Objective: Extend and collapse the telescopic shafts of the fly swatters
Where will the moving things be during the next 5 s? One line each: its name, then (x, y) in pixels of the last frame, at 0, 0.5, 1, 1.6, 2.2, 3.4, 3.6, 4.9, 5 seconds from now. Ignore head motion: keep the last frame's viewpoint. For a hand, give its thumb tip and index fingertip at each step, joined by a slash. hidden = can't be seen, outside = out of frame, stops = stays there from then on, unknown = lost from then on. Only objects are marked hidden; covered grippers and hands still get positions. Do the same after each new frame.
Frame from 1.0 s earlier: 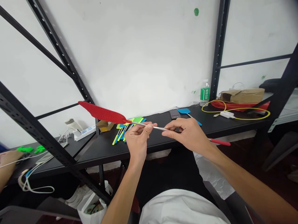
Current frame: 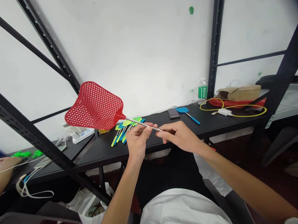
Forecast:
left hand: (152, 126)/(152, 125) (157, 132)/(160, 123) (156, 129)/(155, 127) (157, 131)/(159, 129) (156, 131)/(159, 122) (156, 128)/(159, 122) (156, 127)/(157, 125) (155, 124)/(154, 124) (155, 124)/(154, 124)
right hand: (158, 134)/(165, 143) (162, 131)/(159, 146) (161, 133)/(159, 143) (161, 132)/(161, 145) (159, 132)/(158, 145) (159, 129)/(157, 141) (159, 130)/(157, 140) (159, 131)/(159, 137) (159, 131)/(159, 137)

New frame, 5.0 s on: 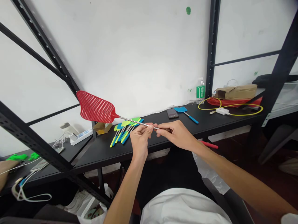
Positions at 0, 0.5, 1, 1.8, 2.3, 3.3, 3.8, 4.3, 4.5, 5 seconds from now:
red telescopic fly swatter: (146, 126) (149, 126) (146, 125) (147, 126) (147, 126) (143, 128) (141, 125) (149, 128) (149, 126) (163, 124)
left hand: (153, 125)/(153, 124) (155, 128)/(157, 127) (153, 125)/(154, 125) (150, 127)/(152, 125) (150, 126)/(152, 125) (147, 129)/(147, 129) (146, 124)/(146, 125) (150, 126)/(154, 125) (150, 125)/(156, 124) (158, 128)/(161, 123)
right hand: (157, 131)/(158, 137) (158, 131)/(157, 142) (156, 131)/(154, 135) (159, 131)/(159, 141) (156, 131)/(156, 140) (158, 134)/(161, 146) (154, 133)/(157, 141) (157, 135)/(150, 150) (159, 134)/(157, 144) (161, 121)/(158, 128)

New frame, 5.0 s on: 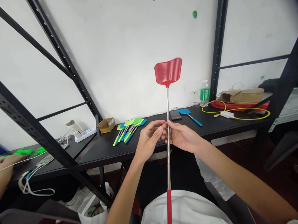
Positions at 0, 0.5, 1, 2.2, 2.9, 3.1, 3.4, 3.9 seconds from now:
red telescopic fly swatter: (168, 124) (169, 127) (178, 127) (192, 128) (194, 129) (193, 129) (195, 128) (198, 129)
left hand: (163, 128)/(166, 123) (165, 128)/(167, 124) (172, 133)/(170, 121) (184, 139)/(183, 145) (191, 141)/(184, 141) (188, 141)/(186, 146) (190, 139)/(190, 144) (192, 142)/(195, 156)
right hand: (167, 121)/(163, 128) (164, 122)/(163, 129) (174, 113)/(170, 119) (216, 95)/(208, 115) (223, 90)/(212, 116) (222, 89)/(211, 115) (224, 89)/(211, 114) (222, 87)/(211, 112)

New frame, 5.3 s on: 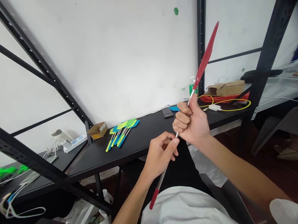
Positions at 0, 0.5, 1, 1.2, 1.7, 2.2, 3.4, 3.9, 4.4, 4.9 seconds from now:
red telescopic fly swatter: (180, 128) (182, 132) (158, 127) (163, 128) (167, 128) (171, 127) (167, 127) (167, 128) (168, 132) (170, 136)
left hand: (179, 140)/(178, 143) (179, 143)/(182, 158) (162, 130)/(164, 137) (164, 133)/(165, 141) (167, 133)/(167, 146) (168, 133)/(171, 147) (168, 134)/(166, 148) (168, 135)/(166, 150) (169, 137)/(164, 150) (173, 142)/(165, 152)
right hand: (196, 89)/(190, 114) (195, 91)/(190, 114) (157, 119)/(159, 124) (156, 123)/(166, 133) (159, 126)/(170, 141) (163, 127)/(176, 136) (160, 119)/(172, 133) (160, 119)/(172, 132) (161, 121)/(169, 129) (164, 123)/(170, 129)

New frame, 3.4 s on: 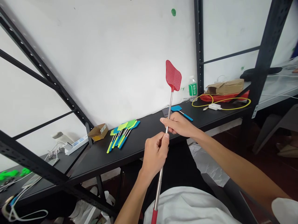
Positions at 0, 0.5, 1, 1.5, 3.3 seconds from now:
red telescopic fly swatter: (167, 128) (167, 128) (168, 132) (170, 136) (159, 132)
left hand: (168, 135)/(166, 148) (168, 135)/(166, 150) (169, 137)/(164, 150) (173, 142)/(166, 153) (160, 134)/(162, 145)
right hand: (159, 119)/(172, 133) (160, 119)/(172, 132) (161, 121)/(169, 129) (164, 124)/(170, 129) unknown

